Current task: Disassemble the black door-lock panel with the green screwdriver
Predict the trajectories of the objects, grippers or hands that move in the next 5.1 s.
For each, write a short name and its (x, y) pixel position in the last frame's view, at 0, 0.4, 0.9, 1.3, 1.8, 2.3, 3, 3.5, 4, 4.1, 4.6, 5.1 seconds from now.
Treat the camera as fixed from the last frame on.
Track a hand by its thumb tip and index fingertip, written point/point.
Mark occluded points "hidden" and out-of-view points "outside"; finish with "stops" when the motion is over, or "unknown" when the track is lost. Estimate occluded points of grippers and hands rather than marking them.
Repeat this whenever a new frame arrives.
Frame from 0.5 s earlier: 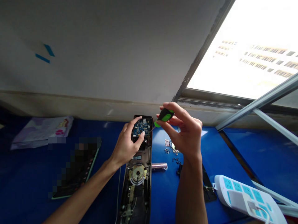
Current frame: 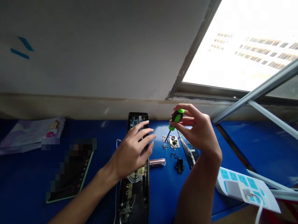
green and black screwdriver: (174, 123) (169, 125) (168, 125) (167, 125) (167, 125) (174, 119) (180, 116) (177, 114) (176, 113) (176, 113) (175, 111) (165, 104)
left hand: (153, 142)/(158, 137) (159, 152)/(162, 149) (159, 152)/(163, 150) (157, 150)/(162, 146) (157, 149)/(161, 146) (156, 149)/(158, 141) (154, 143)/(153, 142) (150, 138)/(149, 138) (147, 136)/(146, 137) (146, 135)/(145, 136) (145, 135)/(143, 136) (141, 130)/(139, 132)
right hand: (173, 124)/(173, 111) (168, 124)/(166, 114) (166, 124)/(164, 113) (164, 124)/(162, 112) (164, 124)/(161, 113) (173, 114)/(176, 97) (181, 109)/(193, 90) (176, 107)/(195, 86) (175, 109)/(198, 86) (177, 107)/(197, 85) (173, 101)/(193, 86) (166, 105)/(189, 76)

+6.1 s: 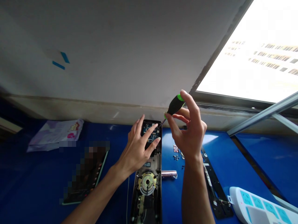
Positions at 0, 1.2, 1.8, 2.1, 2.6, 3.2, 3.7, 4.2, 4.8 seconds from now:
green and black screwdriver: (170, 111) (175, 110) (175, 112) (172, 111) (172, 112) (173, 113) (174, 112) (175, 114) (176, 117)
right hand: (170, 117)/(183, 92) (172, 112)/(183, 92) (169, 114)/(182, 94) (177, 113)/(180, 93) (180, 113)/(181, 92) (181, 113)/(183, 94) (182, 113)/(184, 93) (180, 113)/(183, 97) (176, 112)/(182, 102)

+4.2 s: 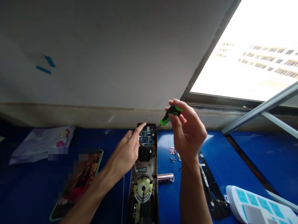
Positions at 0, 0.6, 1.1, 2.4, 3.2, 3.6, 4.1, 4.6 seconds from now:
green and black screwdriver: (167, 118) (168, 121) (161, 121) (199, 146) (193, 139) (194, 141) (188, 140) (195, 138)
left hand: (138, 137)/(144, 123) (138, 137)/(145, 123) (138, 138)/(145, 123) (158, 148)/(164, 142) (169, 161)/(173, 157) (172, 165)/(176, 161) (171, 166)/(173, 162) (157, 164)/(162, 149)
right hand: (172, 117)/(175, 101) (169, 116)/(173, 106) (165, 121)/(162, 108) (206, 140)/(226, 134) (191, 133)/(193, 123) (192, 136)/(194, 127) (186, 135)/(188, 127) (199, 126)/(212, 115)

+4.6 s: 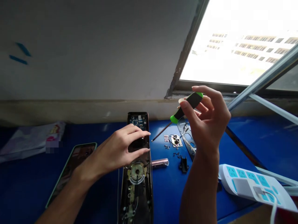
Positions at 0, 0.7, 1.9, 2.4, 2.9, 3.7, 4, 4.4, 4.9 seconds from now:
green and black screwdriver: (178, 115) (152, 109) (141, 115) (135, 110) (128, 107) (120, 112) (120, 113) (124, 113) (125, 116)
left hand: (147, 148)/(152, 134) (127, 134)/(129, 132) (132, 136)/(125, 138) (131, 134)/(127, 136) (133, 141)/(134, 126) (129, 149)/(132, 127) (129, 148)/(132, 127) (125, 120)/(131, 113) (128, 120)/(131, 113)
right hand: (180, 103)/(191, 90) (158, 101)/(172, 85) (146, 107)/(156, 90) (137, 115)/(149, 72) (132, 116)/(135, 81) (125, 120)/(117, 91) (125, 120)/(117, 92) (122, 118)/(122, 90) (126, 114)/(126, 93)

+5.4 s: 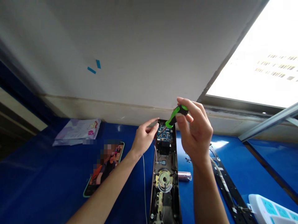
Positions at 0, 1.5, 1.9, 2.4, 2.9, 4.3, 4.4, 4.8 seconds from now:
green and black screwdriver: (173, 118) (182, 124) (174, 121) (178, 126) (175, 121) (170, 121) (172, 119) (207, 120)
left hand: (160, 124)/(160, 119) (159, 147)/(156, 132) (158, 147)/(155, 133) (159, 148)/(156, 134) (159, 148)/(155, 133) stops
right hand: (179, 116)/(177, 101) (190, 122)/(193, 102) (172, 116)/(173, 104) (184, 124)/(187, 109) (180, 118)/(178, 102) (170, 121)/(166, 107) (170, 119)/(169, 105) (207, 116)/(215, 99)

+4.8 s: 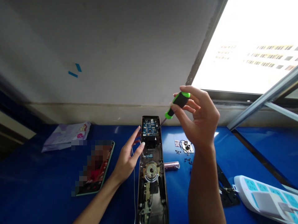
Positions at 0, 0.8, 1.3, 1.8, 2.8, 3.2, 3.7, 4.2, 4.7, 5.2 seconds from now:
green and black screwdriver: (173, 110) (189, 128) (185, 145) (174, 172) (175, 176) stops
small square reddish lock component: (177, 143) (177, 143) (177, 143) (177, 143) (177, 141) (177, 141) (174, 130) (150, 143) (151, 144) (150, 146)
left hand: (144, 143)/(141, 127) (174, 150)/(178, 142) (174, 157)/(175, 149) (174, 156)/(174, 151) (170, 150)/(172, 146) (177, 152)/(178, 150) (165, 137)/(169, 127) (142, 139)/(145, 129) (144, 144)/(141, 130) (143, 146)/(135, 132)
right hand: (174, 107)/(178, 90) (189, 125)/(191, 117) (190, 142)/(199, 150) (173, 176)/(182, 180) (177, 140)/(178, 142) (175, 140)/(174, 134) (171, 131)/(173, 128) (150, 144)/(151, 145) (152, 145)/(151, 143) (145, 136)/(143, 132)

